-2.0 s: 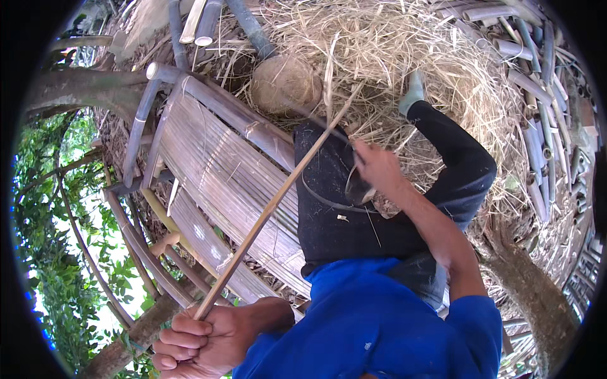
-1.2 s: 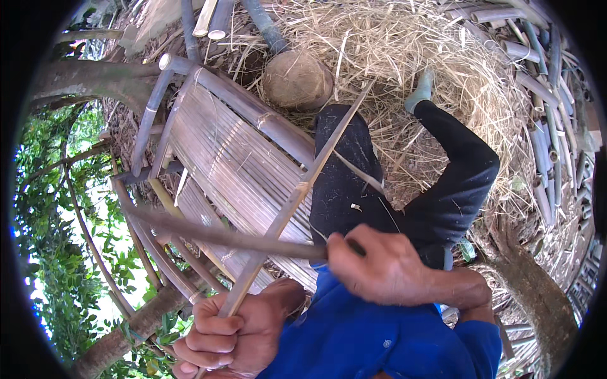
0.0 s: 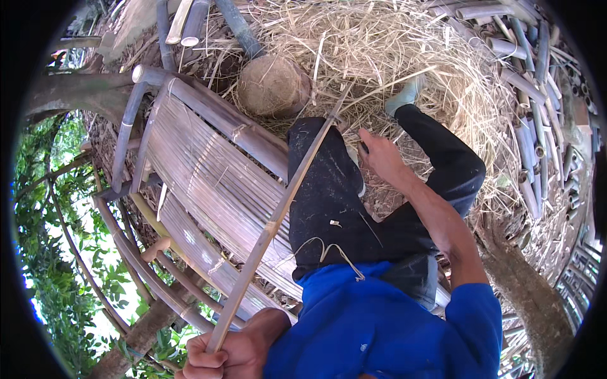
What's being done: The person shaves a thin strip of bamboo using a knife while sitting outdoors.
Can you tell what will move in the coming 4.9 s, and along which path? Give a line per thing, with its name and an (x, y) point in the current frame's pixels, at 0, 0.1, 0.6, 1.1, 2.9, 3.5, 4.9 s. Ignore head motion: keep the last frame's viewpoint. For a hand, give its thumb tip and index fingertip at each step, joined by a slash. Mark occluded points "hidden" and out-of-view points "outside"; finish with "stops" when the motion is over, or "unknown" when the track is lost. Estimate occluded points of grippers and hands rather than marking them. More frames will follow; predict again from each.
large knife with dark handle: (347, 131) (353, 110) (296, 177) (225, 294) (323, 173) (336, 95) (264, 104)
thin bamboo strip: (277, 218) (276, 218) (259, 245) (273, 246) (295, 230) (262, 197) (218, 120)
left hand: outside outside outside outside outside (185, 363)/(190, 329) (110, 303)/(125, 230)
right hand: (360, 146)/(363, 138) (368, 132)/(372, 124) (340, 217)/(348, 208) (333, 264)/(324, 256) (348, 205)/(352, 201) (363, 130)/(367, 120) (287, 119)/(292, 108)

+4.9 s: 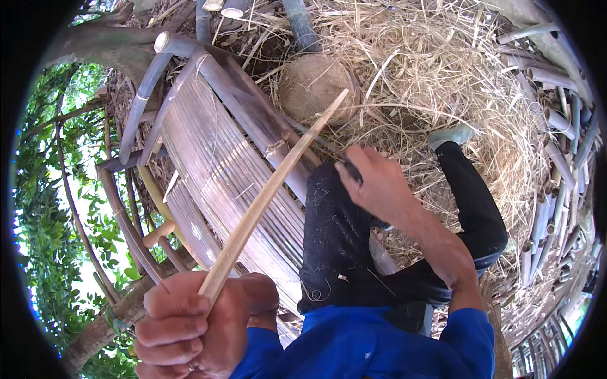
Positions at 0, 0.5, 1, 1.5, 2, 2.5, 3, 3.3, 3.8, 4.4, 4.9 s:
large knife with dark handle: (318, 142) (234, 226) (314, 112) (355, 94) (342, 129) (255, 177) (271, 142) (291, 150) (321, 103) (348, 90) (247, 160)
thin bamboo strip: (267, 192) (281, 185) (294, 177) (304, 164) (274, 167) (270, 185) (279, 177) (277, 176) (279, 170) (273, 160) (278, 176)
left hand: outside/(187, 371) outside/(205, 376) outside outside (139, 365)/(159, 359) outside/(165, 364) outside/(166, 364) outside/(171, 363) outside/(171, 357) (129, 356)/(148, 356) outside/(197, 364)
right hand: (341, 171)/(350, 158) (333, 198)/(334, 187) (360, 153)/(359, 143) (377, 121)/(375, 110) (350, 146)/(359, 140) (331, 193)/(333, 184) (333, 182)/(338, 174) (333, 184)/(337, 178) (356, 138)/(358, 130) (364, 123)/(370, 117) (327, 194)/(329, 183)

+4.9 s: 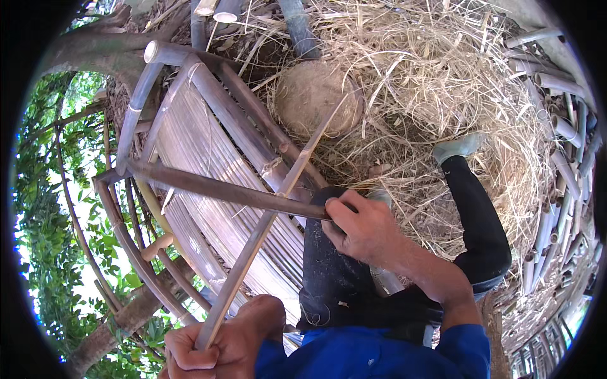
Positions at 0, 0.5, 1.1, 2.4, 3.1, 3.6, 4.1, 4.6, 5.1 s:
large knife with dark handle: (237, 194) (252, 189) (306, 151) (313, 134) (349, 101) (314, 120) (347, 90) (450, 75) (501, 93)
thin bamboo strip: (268, 218) (271, 218) (269, 220) (263, 207) (273, 202) (279, 206) (262, 203) (159, 310) (176, 313)
left hand: outside outside outside outside outside outside (139, 368)/(159, 364) (199, 277)/(199, 272) (201, 284)/(191, 281)
right hand: (324, 228)/(326, 217) (335, 215)/(341, 208) (346, 183)/(351, 176) (348, 163)/(349, 156) (360, 131)/(364, 121) (352, 157)/(355, 152) (364, 120)/(369, 113) (421, 89)/(429, 91) (470, 90)/(477, 96)

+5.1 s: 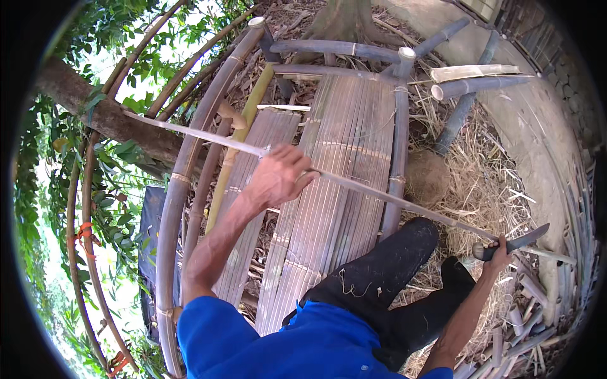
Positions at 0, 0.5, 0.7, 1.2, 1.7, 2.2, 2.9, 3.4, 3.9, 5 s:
large knife with dark handle: (514, 244) (513, 239) (503, 231) (500, 215) (494, 218) (492, 218) (491, 224) (487, 217) (486, 218) (521, 252)
thin bamboo strip: (303, 168) (350, 240) (282, 224) (273, 217) (266, 215) (261, 207) (240, 245) (240, 245) (240, 245) hidden
thin bamboo strip: hidden hidden hidden hidden hidden hidden hidden (210, 245) (208, 246) (330, 210)
left hand: (317, 181)/(306, 169) (330, 239)/(343, 213) (280, 237)/(279, 218) (285, 226)/(280, 214) (287, 225)/(283, 213) (284, 212)/(280, 202) (270, 226)/(269, 219) (218, 238)/(210, 230) (210, 244)/(205, 241) (385, 218)/(383, 207)
right hand: (503, 234)/(503, 239) (499, 235)/(500, 239) (491, 229)/(491, 233) (482, 219)/(483, 222) (478, 222)/(479, 226) (476, 221)/(478, 227) (478, 227)/(478, 227) (475, 219)/(475, 218) (473, 221)/(474, 223) (505, 234)/(505, 237)

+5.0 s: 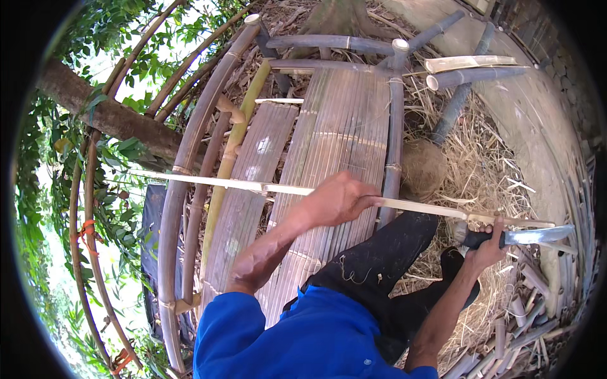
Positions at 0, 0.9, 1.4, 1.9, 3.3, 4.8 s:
large knife with dark handle: (520, 237) (455, 231) (452, 234) (458, 252) (452, 246) (438, 168)
thin bamboo strip: (327, 194) (412, 190) (474, 242) (489, 310) (482, 320) hidden
left hand: (381, 200)/(379, 189) (246, 100)/(368, 102) outside/(488, 314) outside/(449, 378) outside unknown
right hand: (502, 218)/(503, 222) (440, 263)/(449, 259) (432, 274)/(446, 262) (430, 303)/(455, 288) (423, 287)/(434, 289) (429, 225)/(442, 219)

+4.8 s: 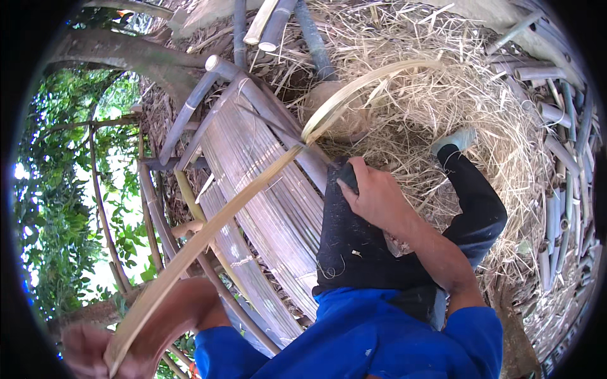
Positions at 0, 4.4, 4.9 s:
large knife with dark handle: (294, 137) (343, 111) (335, 109)
right hand: (342, 185)/(352, 163) (356, 131)/(366, 125) (357, 139)/(366, 132)

